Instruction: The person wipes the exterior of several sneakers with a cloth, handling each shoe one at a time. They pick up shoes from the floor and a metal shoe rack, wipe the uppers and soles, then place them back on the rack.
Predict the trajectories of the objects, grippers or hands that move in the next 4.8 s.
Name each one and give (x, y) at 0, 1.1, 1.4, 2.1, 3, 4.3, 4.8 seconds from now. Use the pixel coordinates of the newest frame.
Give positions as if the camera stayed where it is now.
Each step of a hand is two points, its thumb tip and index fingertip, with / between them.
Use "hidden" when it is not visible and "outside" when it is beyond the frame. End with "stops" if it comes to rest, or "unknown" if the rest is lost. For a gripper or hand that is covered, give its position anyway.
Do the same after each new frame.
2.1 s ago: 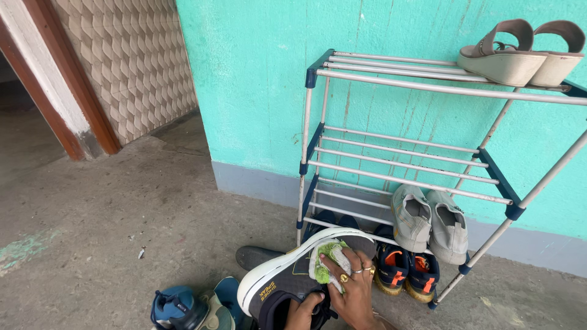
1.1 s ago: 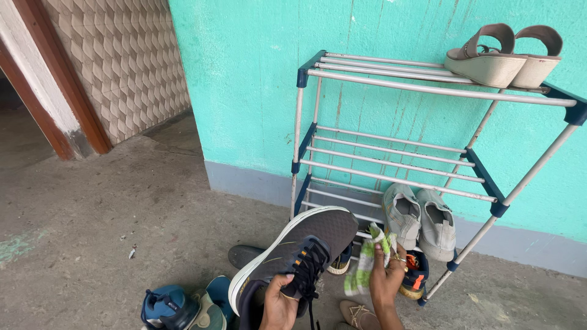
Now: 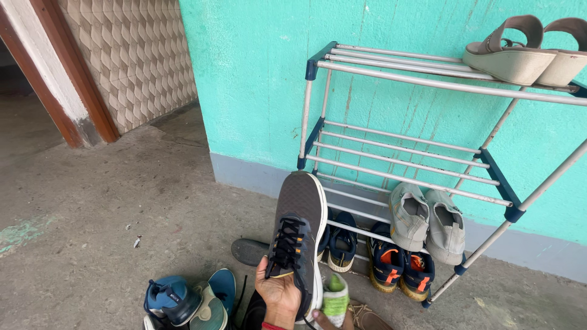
dark gray lace-up sneaker with white sole: (297, 240) (297, 236) (283, 238) (327, 290) (311, 299) (304, 299) (303, 304)
green and white checked cloth: (335, 299) (321, 253) (311, 278) (350, 303) (334, 279) (335, 328) (329, 278)
left hand: (263, 257)/(279, 245) (308, 255)/(318, 250) (284, 248)/(299, 245) (322, 277)/(327, 279) (285, 290)/(295, 294) (282, 294)/(287, 300) (292, 296)/(294, 302)
right hand: (310, 312)/(329, 284) (324, 268)/(322, 239) (323, 298)/(309, 269) (352, 294)/(356, 284) (331, 278)/(322, 264) (333, 319)/(338, 323) (327, 288)/(326, 275)

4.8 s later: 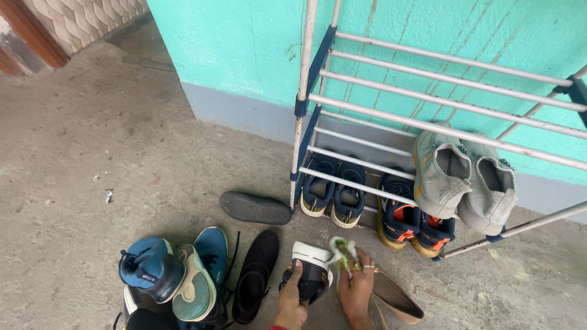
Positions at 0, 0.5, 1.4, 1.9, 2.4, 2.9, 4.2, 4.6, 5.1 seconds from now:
dark gray lace-up sneaker with white sole: (309, 273) (316, 299) (331, 249) (319, 257) (337, 238) (346, 249) (324, 276) (349, 289) (332, 236)
green and white checked cloth: (342, 254) (333, 284) (354, 296) (361, 290) (355, 297) (358, 286) (347, 263) (459, 236) (383, 289)
left hand: (295, 266)/(298, 269) (327, 283)/(328, 281) (338, 303)/(339, 293) (326, 240)/(348, 244) (308, 229)/(332, 222) (331, 246)/(345, 237) (362, 294)/(362, 284) (360, 298)/(365, 282) (342, 245)/(332, 268)
right hand: (339, 266)/(338, 252) (340, 296)/(332, 280) (346, 270)/(354, 267) (340, 282)/(351, 268) (348, 323)/(349, 302) (365, 285)/(367, 265) (356, 288)/(341, 261) (449, 218)/(456, 204) (378, 272)/(383, 274)

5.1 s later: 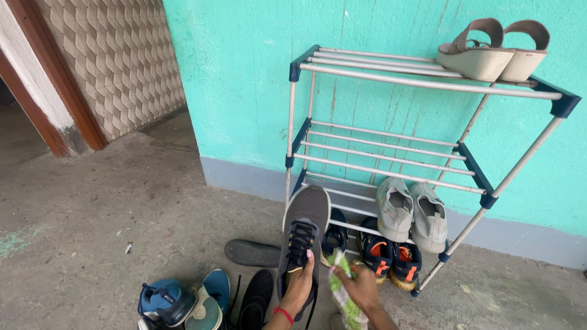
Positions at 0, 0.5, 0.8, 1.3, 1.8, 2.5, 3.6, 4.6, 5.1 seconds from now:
dark gray lace-up sneaker with white sole: (303, 238) (306, 253) (328, 247) (325, 209) (312, 195) (317, 193) stops
green and white checked cloth: (344, 287) (334, 313) (347, 304) (342, 251) (328, 226) (331, 228) (289, 296) (273, 305) (274, 303)
left hand: (313, 254)/(308, 279) (317, 252)/(325, 262) (315, 250)/(315, 238) (300, 181)/(307, 152) (313, 172)/(312, 149) (312, 183)/(305, 151) (249, 296)/(240, 267) (245, 288)/(235, 269) (236, 291)/(227, 271)
right hand: (338, 273)/(344, 278) (322, 285)/(336, 289) (342, 267)/(351, 272) (339, 223)/(344, 226) (324, 203)/(327, 206) (326, 215)/(335, 223) (277, 285)/(288, 284) (262, 300)/(269, 292) (266, 299)/(272, 293)

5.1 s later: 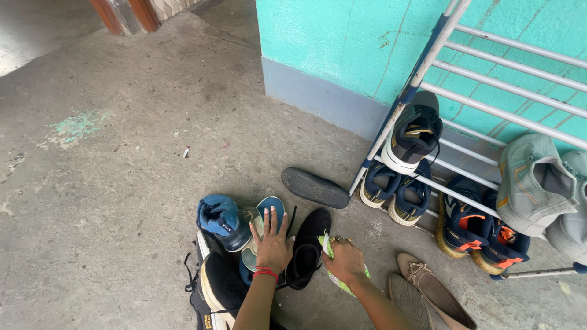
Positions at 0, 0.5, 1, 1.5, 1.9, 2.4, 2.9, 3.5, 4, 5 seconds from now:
dark gray lace-up sneaker with white sole: (202, 284) (202, 284) (202, 284) (202, 284) (203, 274) (193, 274) (141, 224) (361, 228) (407, 262) (453, 247)
green and white checked cloth: (334, 259) (325, 258) (252, 275) (237, 269) (233, 267) (235, 267) (278, 256) (388, 257) (417, 288) (418, 283)
left hand: (293, 238)/(284, 213) (244, 235)/(228, 212) (184, 261)/(159, 262) (211, 282)/(196, 297) (213, 281)/(202, 300) (212, 275)/(198, 292) (193, 224)/(179, 235) (363, 223)/(354, 218) (400, 262)/(410, 251) (398, 238)/(392, 245)
right hand: (325, 253)/(332, 247) (314, 251)/(323, 243) (250, 282)/(251, 266) (238, 280)/(238, 265) (235, 276)/(239, 264) (237, 275)/(239, 262) (264, 246)/(275, 239) (390, 217)/(399, 231) (398, 238)/(408, 245) (430, 247)/(447, 238)

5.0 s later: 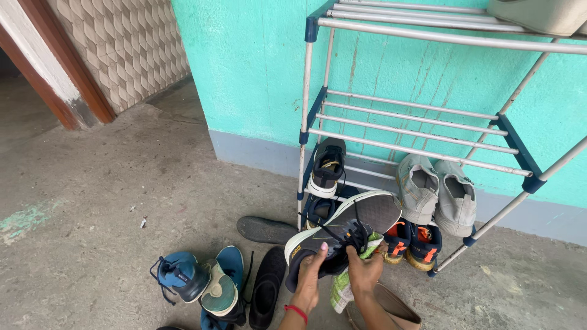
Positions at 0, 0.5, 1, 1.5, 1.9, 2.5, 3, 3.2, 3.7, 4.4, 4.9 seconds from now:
dark gray lace-up sneaker with white sole: (341, 234) (322, 239) (314, 236) (297, 219) (310, 236) (300, 254) (302, 244) (308, 242) (307, 247) (302, 235) (299, 228)
green and white checked cloth: (349, 280) (342, 290) (340, 277) (354, 293) (318, 240) (349, 228) (335, 232) (353, 223) (370, 212) (343, 207) (334, 237)
left hand: (325, 245)/(327, 254) (301, 240)/(313, 238) (302, 240)/(314, 244) (297, 234)/(299, 228) (302, 242)/(318, 236) (320, 261)/(313, 274) (315, 260)/(317, 256) (309, 254)/(314, 251) (274, 242)/(303, 241) (284, 229)/(309, 226) (272, 219)/(297, 215)
right hand: (350, 247)/(363, 239) (342, 257)/(342, 252) (319, 255)/(338, 231) (370, 260)/(366, 267) (321, 257)/(316, 236) (345, 248)/(340, 241) (345, 243)/(336, 228) (359, 231)/(357, 213) (369, 223)/(369, 206) (349, 226)/(341, 204) (343, 241)/(328, 225)

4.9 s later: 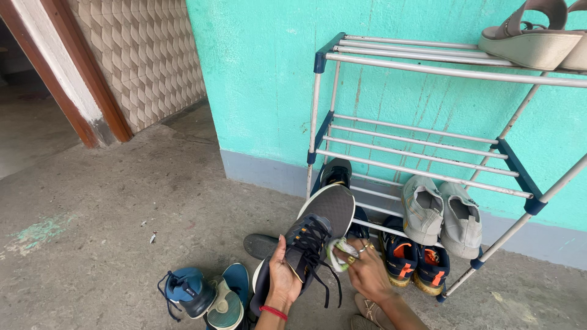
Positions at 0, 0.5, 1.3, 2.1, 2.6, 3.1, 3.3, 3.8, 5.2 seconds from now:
dark gray lace-up sneaker with white sole: (307, 243) (297, 244) (312, 237) (291, 233) (309, 241) (309, 247) (309, 253) (295, 262) (307, 254)
green and white checked cloth: (341, 254) (336, 244) (350, 230) (336, 271) (335, 235) (342, 221) (355, 215) (360, 215) (377, 245)
left hand: (281, 235)/(305, 231) (284, 233)/(305, 231) (284, 238)/(299, 234) (260, 237)/(279, 230) (286, 243)/(299, 238) (299, 254)/(313, 248) (307, 257)/(320, 254) (323, 269)/(322, 263) (299, 261)/(310, 255)
right hand: (350, 259)/(335, 242) (342, 256)/(325, 239) (355, 242)/(348, 222) (338, 273)/(334, 255) (344, 246)/(331, 228) (363, 228)/(358, 217) (366, 228)/(356, 217) (356, 229)/(348, 214) (385, 239)/(387, 222)

